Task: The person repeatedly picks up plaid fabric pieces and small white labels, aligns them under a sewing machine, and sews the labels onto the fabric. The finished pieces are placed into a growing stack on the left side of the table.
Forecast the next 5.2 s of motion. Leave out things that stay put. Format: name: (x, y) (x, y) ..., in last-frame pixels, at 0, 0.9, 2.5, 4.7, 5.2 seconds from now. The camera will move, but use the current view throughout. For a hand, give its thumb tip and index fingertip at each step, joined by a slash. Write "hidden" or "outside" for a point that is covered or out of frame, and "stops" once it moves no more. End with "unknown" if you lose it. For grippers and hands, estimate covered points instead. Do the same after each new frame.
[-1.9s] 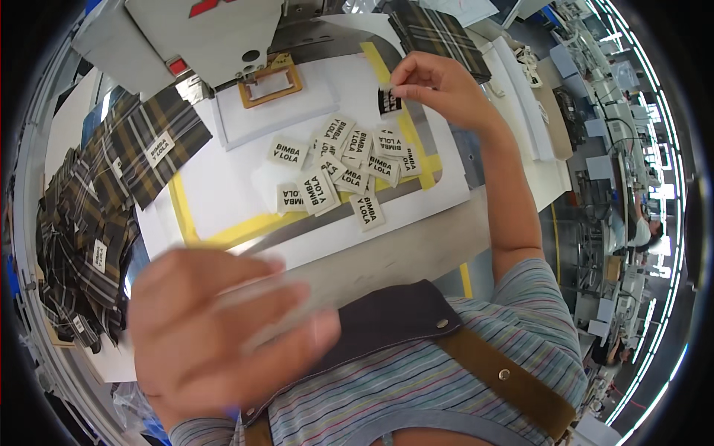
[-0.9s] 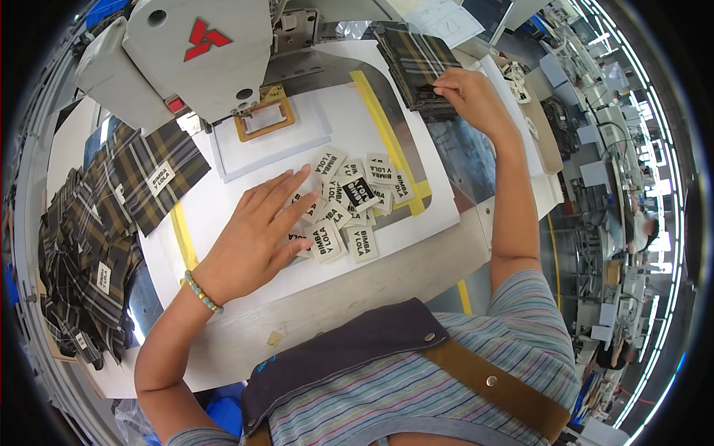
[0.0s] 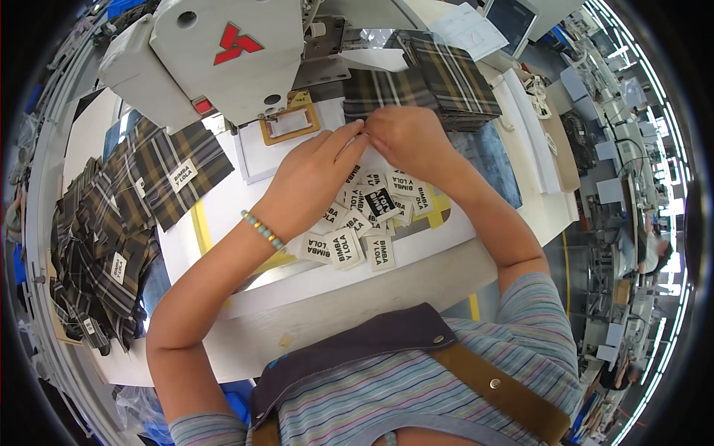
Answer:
plaid fabric piece: (388, 93) (286, 130) (287, 136) stops
left hand: (345, 164)/(360, 142) (248, 186)/(257, 167) (256, 208)/(258, 174) (257, 203)/(260, 181) (314, 361)/(335, 346)
right hand: (370, 138)/(370, 133) (348, 146)/(345, 136) (360, 173)/(341, 141) unknown

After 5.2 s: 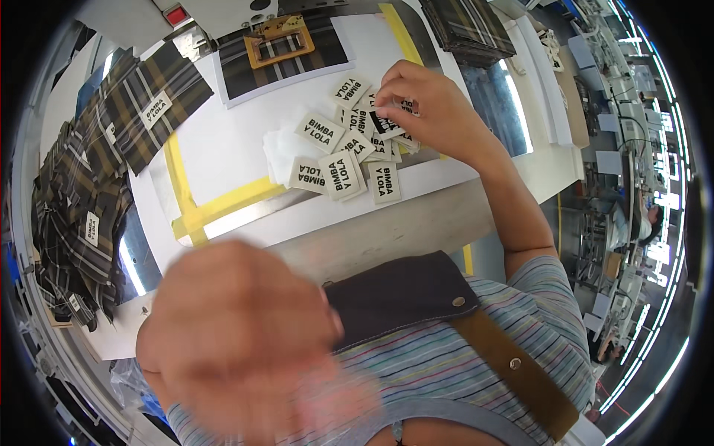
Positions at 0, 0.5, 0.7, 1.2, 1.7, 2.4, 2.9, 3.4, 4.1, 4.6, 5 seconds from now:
white brand label with black reverse: (384, 122) (373, 77) (331, 100) (310, 96) (308, 98) (301, 48) (281, 47) (276, 47) (270, 49) stops
left hand: (307, 321)/(339, 301) (331, 184)/(341, 132) (305, 109)/(332, 92) (291, 97)/(296, 100) (288, 97)/(288, 103) (263, 100)/(261, 77) (269, 99)/(270, 61) (269, 97)/(265, 56) (248, 99)/(241, 65) stops
right hand: (382, 112)/(380, 102) (377, 60)/(372, 52) (324, 82)/(317, 75) (310, 74)/(296, 67) (307, 82)/(302, 73) (310, 37)/(309, 37) (287, 40)/(287, 36) (318, 50)/(302, 46) (302, 55)/(272, 56) stops

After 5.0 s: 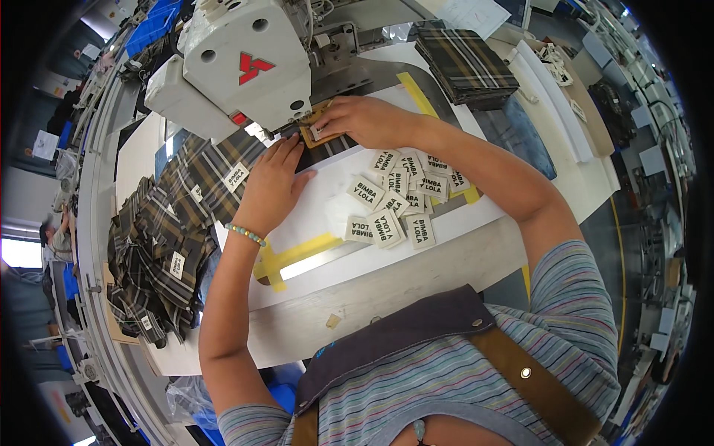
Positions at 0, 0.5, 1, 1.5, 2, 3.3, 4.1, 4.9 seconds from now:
white brand label with black reverse: (319, 130) (322, 126) (325, 121) (320, 129) (318, 129) (306, 126) (321, 147) hidden
plaid fabric piece: (320, 138) (320, 138) (320, 138) (320, 138) (320, 138) (307, 134) (309, 148) (230, 170)
left hand: (308, 173)/(299, 143) (289, 185)/(285, 155) (304, 180)/(313, 154) (317, 163)/(317, 136) (316, 160)/(316, 136) (280, 165)/(272, 141) (290, 173)/(279, 171) (255, 181)/(242, 150)
right hand: (347, 129)/(323, 134) (342, 119)/(325, 123) (401, 81)/(394, 76) (407, 85)/(398, 80) (401, 85)/(394, 80) (362, 130)/(348, 118) (363, 151)/(362, 144) (356, 197)/(347, 183)

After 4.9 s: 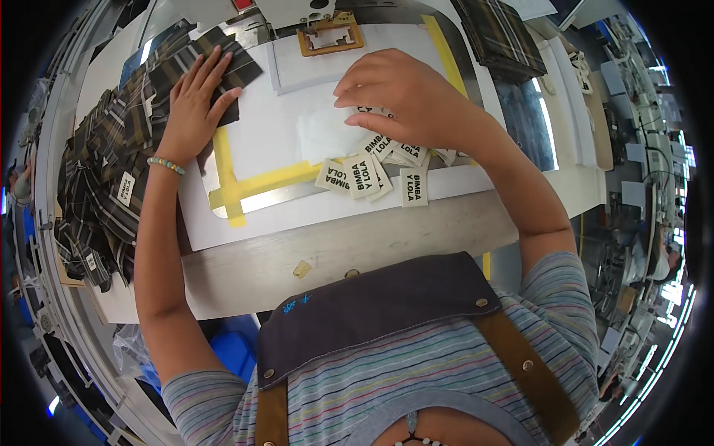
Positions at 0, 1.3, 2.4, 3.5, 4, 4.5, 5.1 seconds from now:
plaid fabric piece: (206, 72) (194, 80) stops
thin white backing sheet: hidden (337, 57) (337, 47) (341, 41) (348, 38) (341, 37) (341, 37)
plaid fabric piece: (500, 36) (500, 36) (500, 36) (500, 36) (500, 36) (495, 24) (480, 23)
left hand: (232, 93)/(226, 57) (316, 75)/(316, 58) (341, 124)/(346, 76) (343, 106)/(337, 56) (343, 107)/(332, 55) (369, 151)/(379, 98) (390, 105)/(407, 83)
right hand: (354, 123)/(347, 105) (349, 61)/(344, 57) (385, 57)/(378, 41) (360, 86)/(350, 56) (454, 48)/(452, 29) (509, 56)/(507, 49) (463, 36)/(468, 37)

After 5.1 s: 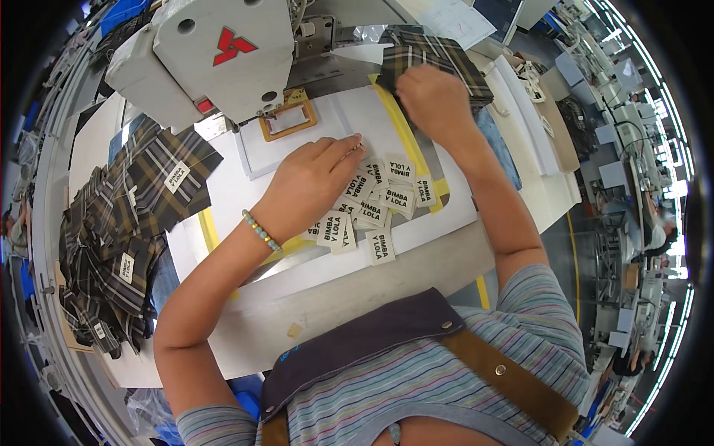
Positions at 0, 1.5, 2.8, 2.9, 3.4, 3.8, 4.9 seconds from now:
plaid fabric piece: (422, 67) (348, 101) (289, 128) stops
left hand: (347, 175)/(357, 153) (313, 156)/(317, 150) (258, 202)/(258, 171) (258, 201)/(258, 171) (253, 202)/(254, 160) (249, 199)/(248, 156) (248, 202)/(253, 168)
right hand: (406, 88)/(409, 89) (385, 124)/(376, 116) (353, 160)/(343, 130) (351, 162)/(342, 129) (351, 164)/(336, 131) (361, 148)/(342, 123) (379, 126)/(376, 102)

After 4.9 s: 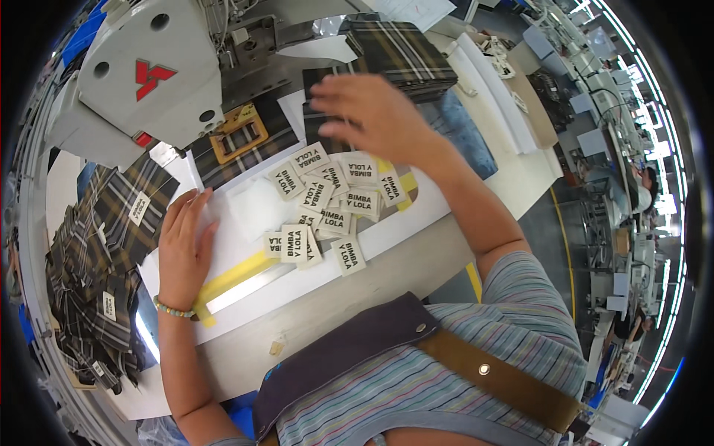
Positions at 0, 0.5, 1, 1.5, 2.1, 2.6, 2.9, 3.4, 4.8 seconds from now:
white brand label: (287, 181) (287, 181) (287, 180) (268, 204) (266, 132) (243, 135) stops
left hand: (210, 224)/(209, 190) (210, 223)/(210, 189) outside (273, 209)/(286, 197) (237, 184)/(233, 169) (241, 185)/(235, 148) (243, 185)/(236, 144) (245, 180)/(234, 147) (218, 183)/(214, 157)
right hand: (334, 126)/(328, 100) (368, 135)/(361, 120) (305, 193)/(303, 181) (302, 184)/(281, 186) (275, 123)/(276, 119) (250, 122)/(251, 116) (259, 117)/(256, 113) (277, 130)/(262, 130) (265, 136)/(240, 143)

